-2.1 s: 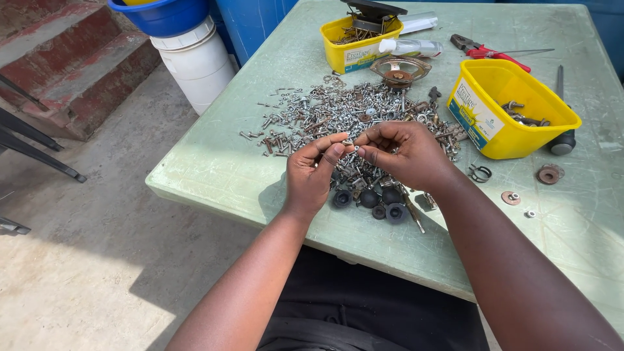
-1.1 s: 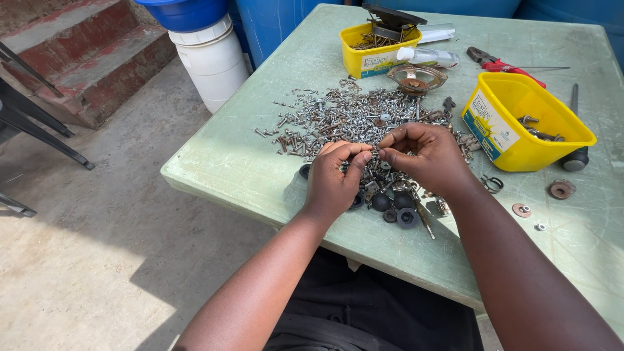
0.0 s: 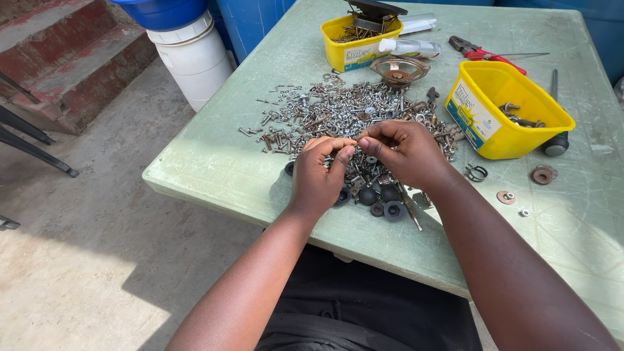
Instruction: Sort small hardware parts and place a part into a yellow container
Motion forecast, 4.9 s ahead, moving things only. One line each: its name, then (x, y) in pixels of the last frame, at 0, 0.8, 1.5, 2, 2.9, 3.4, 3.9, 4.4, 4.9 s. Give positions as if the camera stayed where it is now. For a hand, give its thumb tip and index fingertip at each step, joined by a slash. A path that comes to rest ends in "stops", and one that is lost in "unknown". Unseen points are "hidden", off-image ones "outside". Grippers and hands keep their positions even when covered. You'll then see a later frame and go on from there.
right hand: (360, 142)/(358, 141) (367, 140)/(366, 147) (375, 126)/(368, 153) (363, 147)/(364, 145) (368, 136)/(365, 153) (361, 149)/(363, 148) (370, 136)/(363, 159) (362, 147)/(361, 143) (366, 144)/(362, 149)

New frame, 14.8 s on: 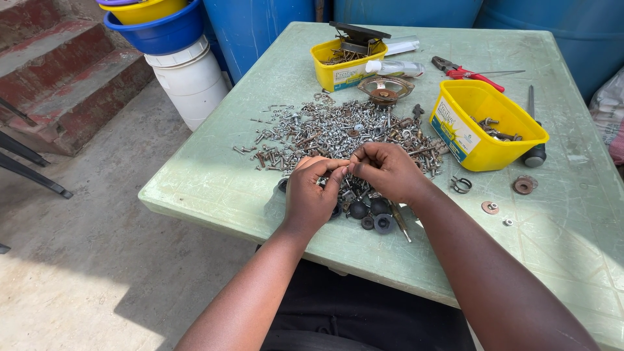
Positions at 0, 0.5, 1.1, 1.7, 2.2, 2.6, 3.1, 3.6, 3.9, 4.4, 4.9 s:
right hand: (354, 162)/(351, 169) (355, 163)/(350, 174) (352, 165)/(352, 170) (353, 162)/(352, 168) (356, 161)/(351, 175) (356, 163)/(351, 172) (353, 157)/(349, 176) (354, 163)/(351, 172) (356, 162)/(349, 173) (354, 159)/(349, 175) (359, 150)/(352, 169)

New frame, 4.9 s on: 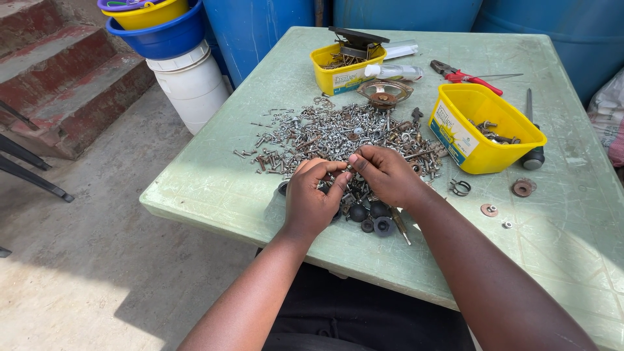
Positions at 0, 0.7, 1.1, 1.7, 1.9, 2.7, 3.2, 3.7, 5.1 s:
left hand: (348, 170)/(345, 165) (342, 168)/(341, 168) (340, 170)/(342, 162) (339, 172)/(342, 166) (334, 172)/(340, 166) (291, 167)/(294, 159) (289, 167)/(293, 160) (292, 170)/(293, 161) (297, 173)/(301, 173)
right hand: (358, 153)/(350, 171) (353, 156)/(351, 174) (351, 171)/(352, 170) (461, 104)/(461, 101) (384, 137)/(383, 130) (364, 168)/(350, 164) (365, 175)/(358, 171) (383, 163)/(380, 156) (400, 142)/(386, 138)

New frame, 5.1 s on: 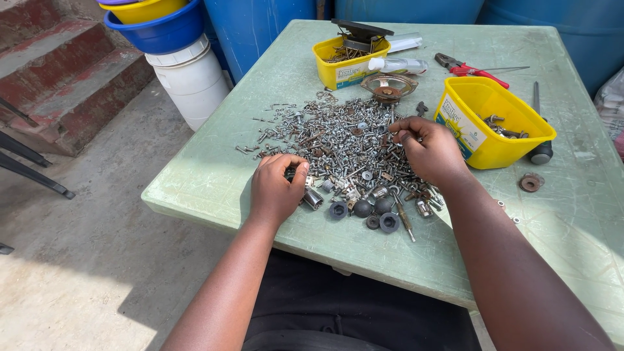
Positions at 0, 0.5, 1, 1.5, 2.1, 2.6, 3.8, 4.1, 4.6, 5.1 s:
left hand: (302, 166)/(305, 166) (303, 156)/(303, 177) (307, 164)/(305, 176) (307, 166)/(307, 177) (319, 169)/(314, 157) (320, 175)/(319, 177) stops
right hand: (405, 134)/(391, 130) (411, 128)/(406, 123) (376, 152)/(369, 147) (380, 148)/(377, 142) (351, 170)/(349, 160) (344, 182)/(345, 173) (343, 180)/(344, 177) (347, 176)/(343, 173) stops

